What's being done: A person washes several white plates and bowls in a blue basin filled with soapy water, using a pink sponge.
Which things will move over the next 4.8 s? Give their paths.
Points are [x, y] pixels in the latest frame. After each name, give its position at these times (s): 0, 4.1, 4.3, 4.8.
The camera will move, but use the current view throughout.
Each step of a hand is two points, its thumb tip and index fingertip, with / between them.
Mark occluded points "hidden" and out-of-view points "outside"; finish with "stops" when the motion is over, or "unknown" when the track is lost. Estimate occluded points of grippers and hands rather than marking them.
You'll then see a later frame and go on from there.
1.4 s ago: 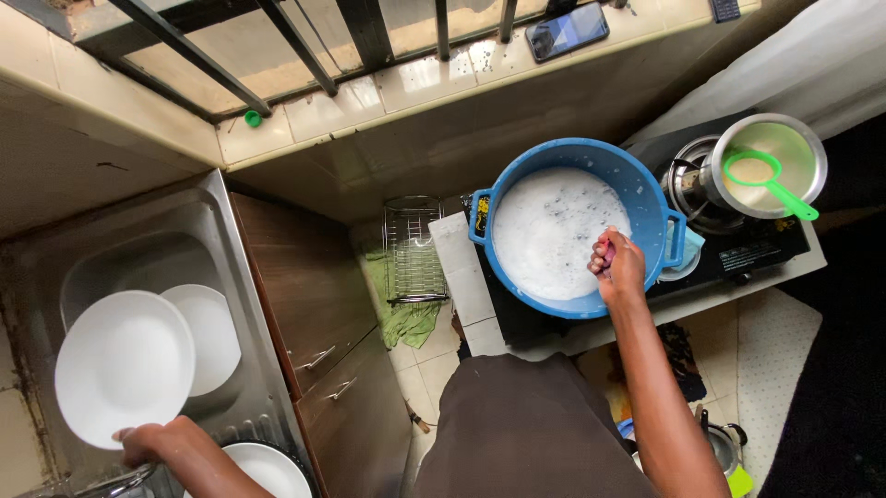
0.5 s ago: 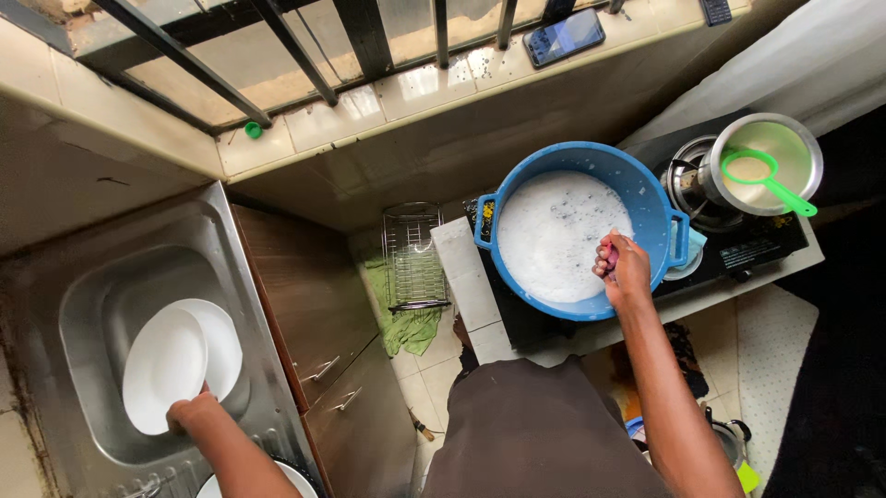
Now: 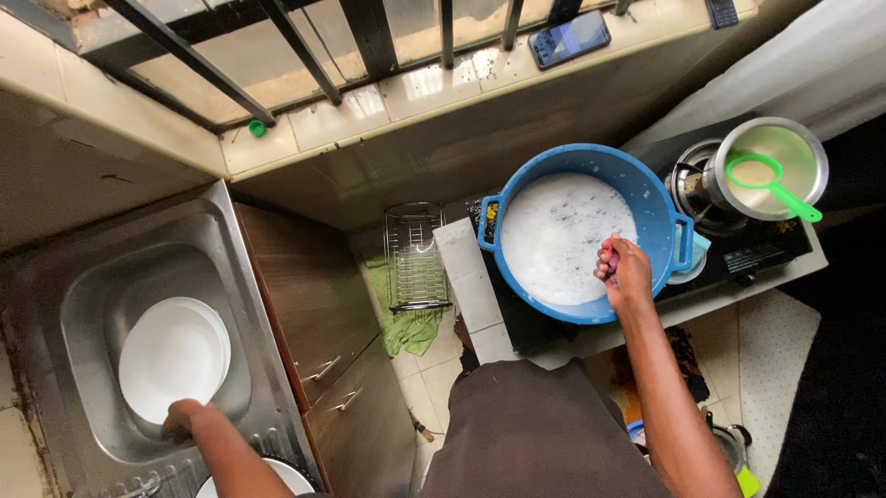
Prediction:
white plate: [257, 491] [293, 463] [373, 377] [515, 262]
pink sponge: [612, 260] [574, 208] [580, 204] [597, 193]
left hand: [198, 421]/[190, 436] outside [346, 422]/[332, 420] [481, 269]/[466, 259]
right hand: [613, 240]/[609, 254] [574, 217]/[567, 202] [555, 235]/[551, 208] [598, 191]/[586, 192]

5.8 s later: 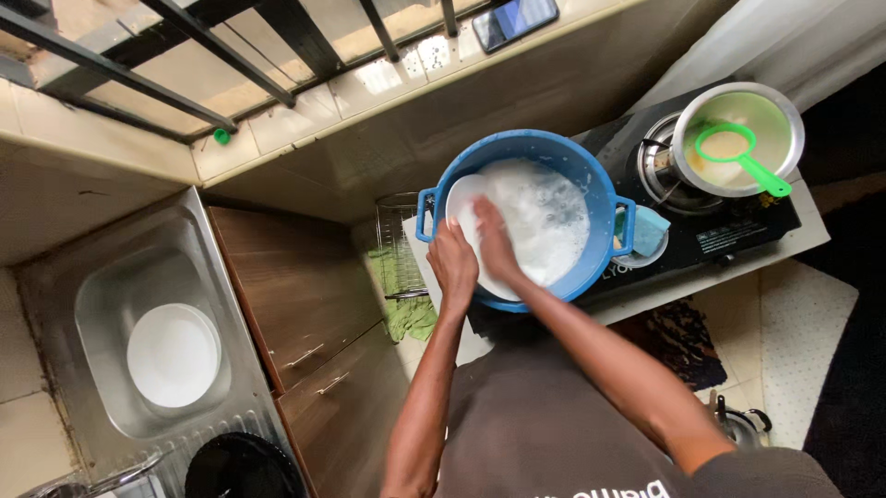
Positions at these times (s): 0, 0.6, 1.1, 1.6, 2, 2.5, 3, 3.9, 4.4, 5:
white plate: [485, 232] [491, 232] [490, 231] [493, 226] [509, 228] [510, 234] hidden hidden hidden hidden
pink sponge: [480, 210] [481, 207] [480, 220] [507, 242] [528, 239] [526, 234] [523, 235] [515, 234] [518, 243] hidden
left hand: [452, 224]/[458, 232] [461, 229]/[461, 231] [459, 233]/[465, 230] [455, 223]/[453, 216] [467, 240]/[458, 220] [491, 239]/[469, 222] [529, 265]/[531, 243] [523, 259]/[525, 254] [521, 238]/[531, 242] [526, 201]/[539, 222]
right hand: [482, 207]/[478, 195] [474, 210]/[474, 199] [482, 252]/[475, 215] [506, 254]/[496, 240] [520, 250]/[517, 235] [523, 242]/[524, 227] [649, 245]/[641, 243] [600, 254]/[600, 240] [614, 238]/[606, 232] [516, 222]/[517, 218]

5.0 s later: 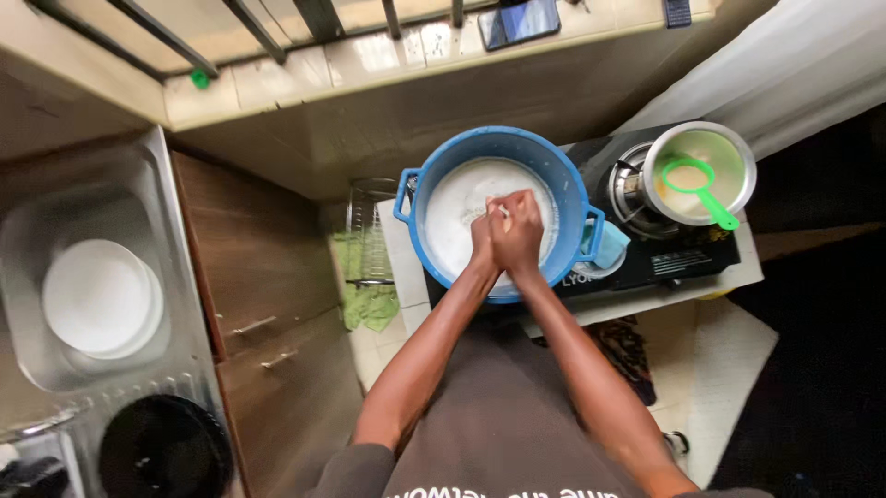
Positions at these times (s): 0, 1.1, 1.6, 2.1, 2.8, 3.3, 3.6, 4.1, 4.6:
pink sponge: hidden hidden [511, 216] [479, 236] [464, 230] [522, 206] [540, 217] [549, 221] hidden
small piece of bar soap: [504, 212] hidden hidden [550, 207] hidden hidden hidden hidden hidden
left hand: [503, 192]/[513, 214] [513, 241]/[508, 223] [463, 209]/[506, 192] [474, 211]/[479, 232] [461, 208]/[467, 209] [477, 206]/[449, 208] [479, 210]/[440, 198] [480, 218]/[442, 212] [438, 238]/[434, 211]
right hand: [491, 209]/[492, 206] [503, 210]/[494, 204] [499, 211]/[493, 197] [532, 201]/[533, 182] [630, 246]/[623, 233] [513, 213]/[513, 196] [540, 225]/[545, 203] [552, 232]/[555, 213] [527, 211]/[540, 192]

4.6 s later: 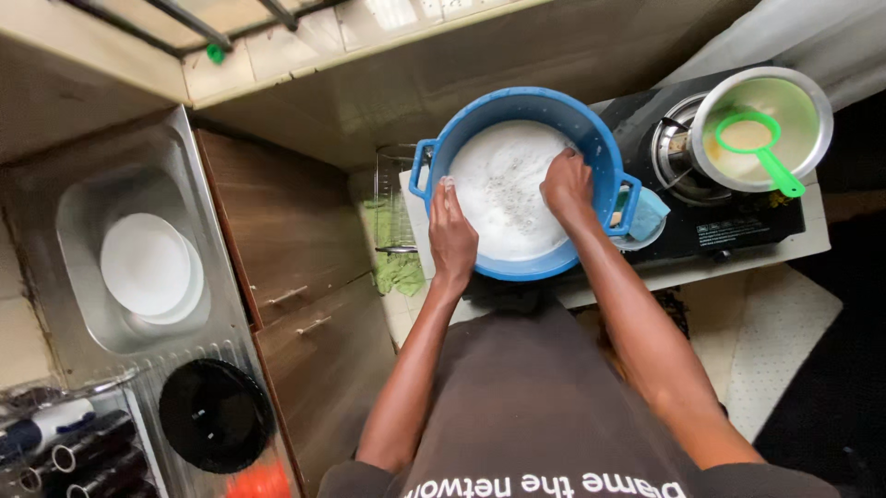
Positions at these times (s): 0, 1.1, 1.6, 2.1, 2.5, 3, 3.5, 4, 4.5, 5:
white plate: hidden hidden hidden hidden [511, 209] [488, 181] [493, 197] [494, 208] [472, 195] [487, 193]
pink sponge: hidden hidden hidden hidden hidden [491, 212] [461, 193] [450, 204] [500, 233] [476, 229]
left hand: [457, 217]/[452, 189] [475, 189]/[469, 172] [485, 178]/[477, 167] [476, 194]/[470, 193] [457, 196]/[443, 172] [456, 213]/[443, 180] [442, 219]/[431, 194] [437, 221]/[430, 201] [419, 219]/[408, 200] [428, 212]/[416, 187]
right hand: [555, 183]/[570, 161] [547, 175]/[548, 153] [546, 179]/[549, 158] [539, 188]/[536, 168] [531, 180]/[526, 162] [488, 241]/[486, 219] [462, 221]/[466, 211] [478, 227]/[463, 217] [501, 265]/[493, 252] [476, 241]/[474, 234]

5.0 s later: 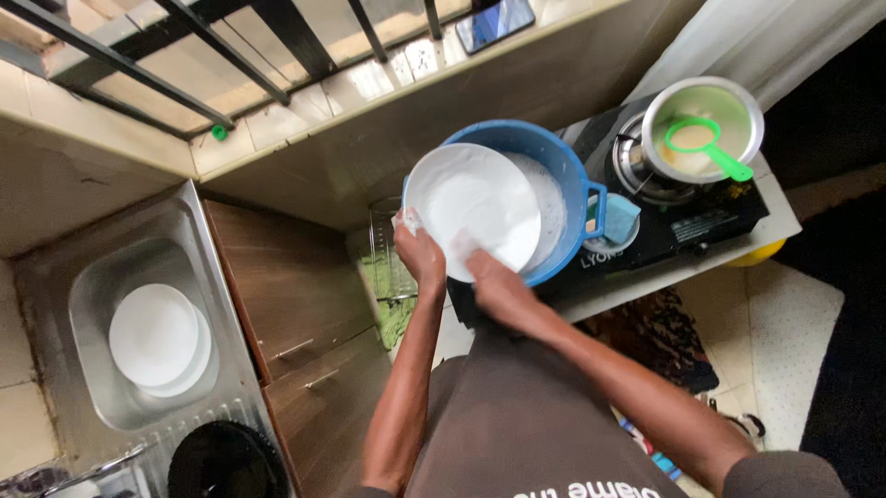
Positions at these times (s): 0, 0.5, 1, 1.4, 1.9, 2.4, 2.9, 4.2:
white plate: [472, 213] [478, 225] [491, 234] [484, 243] [465, 209] [477, 225] [462, 203] [473, 226]
pink sponge: [467, 246] [455, 202] [433, 188] [521, 207] [528, 211] [540, 215] [530, 219] [533, 220]
left hand: [421, 236]/[407, 216] [423, 245]/[413, 229] [436, 247]/[429, 231] [428, 255]/[416, 240] [452, 263]/[437, 257] [422, 235]/[429, 244] [432, 236]/[420, 235] [427, 231]/[430, 223]
right hand: [468, 255]/[465, 252] [459, 234]/[452, 215] [439, 219]/[429, 201] [510, 202]/[517, 185] [521, 210]/[527, 199] [534, 201]/[535, 201] [526, 206]/[532, 205] [523, 200]/[531, 208]

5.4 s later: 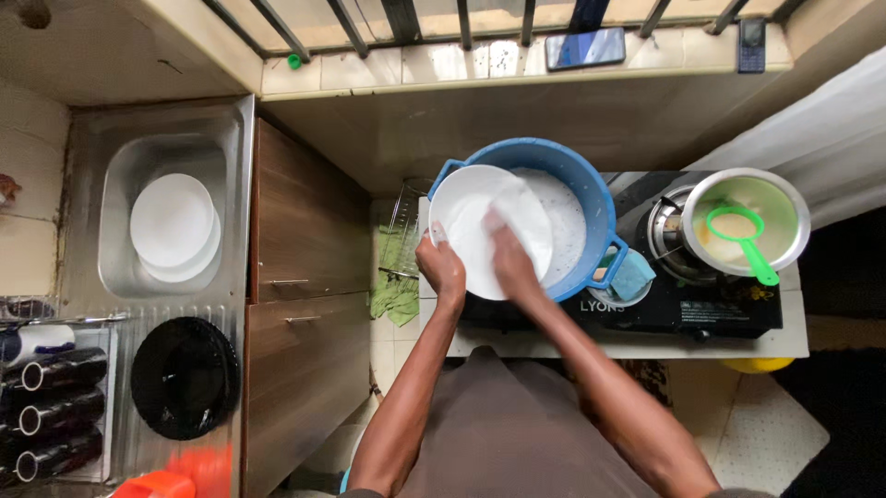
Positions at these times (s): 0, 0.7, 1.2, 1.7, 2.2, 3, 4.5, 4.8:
white plate: [490, 231] [495, 239] [503, 248] [493, 240] [495, 232] [517, 222] [495, 223] [494, 208]
pink sponge: [498, 213] [500, 204] [493, 227] [478, 209] [471, 212] [538, 258] [533, 207] [532, 176]
left hand: [442, 247]/[439, 234] [440, 227]/[445, 221] [445, 233]/[450, 224] [438, 227]/[444, 220] [441, 220]/[445, 215] [463, 198]/[465, 190] [473, 237]/[469, 238] [479, 227]/[473, 226]
right hand: [487, 249]/[477, 214] [497, 229]/[481, 201] [489, 251]/[465, 234] [486, 243]/[465, 215] [476, 236]/[459, 217] [535, 278]/[539, 280] [519, 224]/[519, 207] [514, 205]/[520, 176]

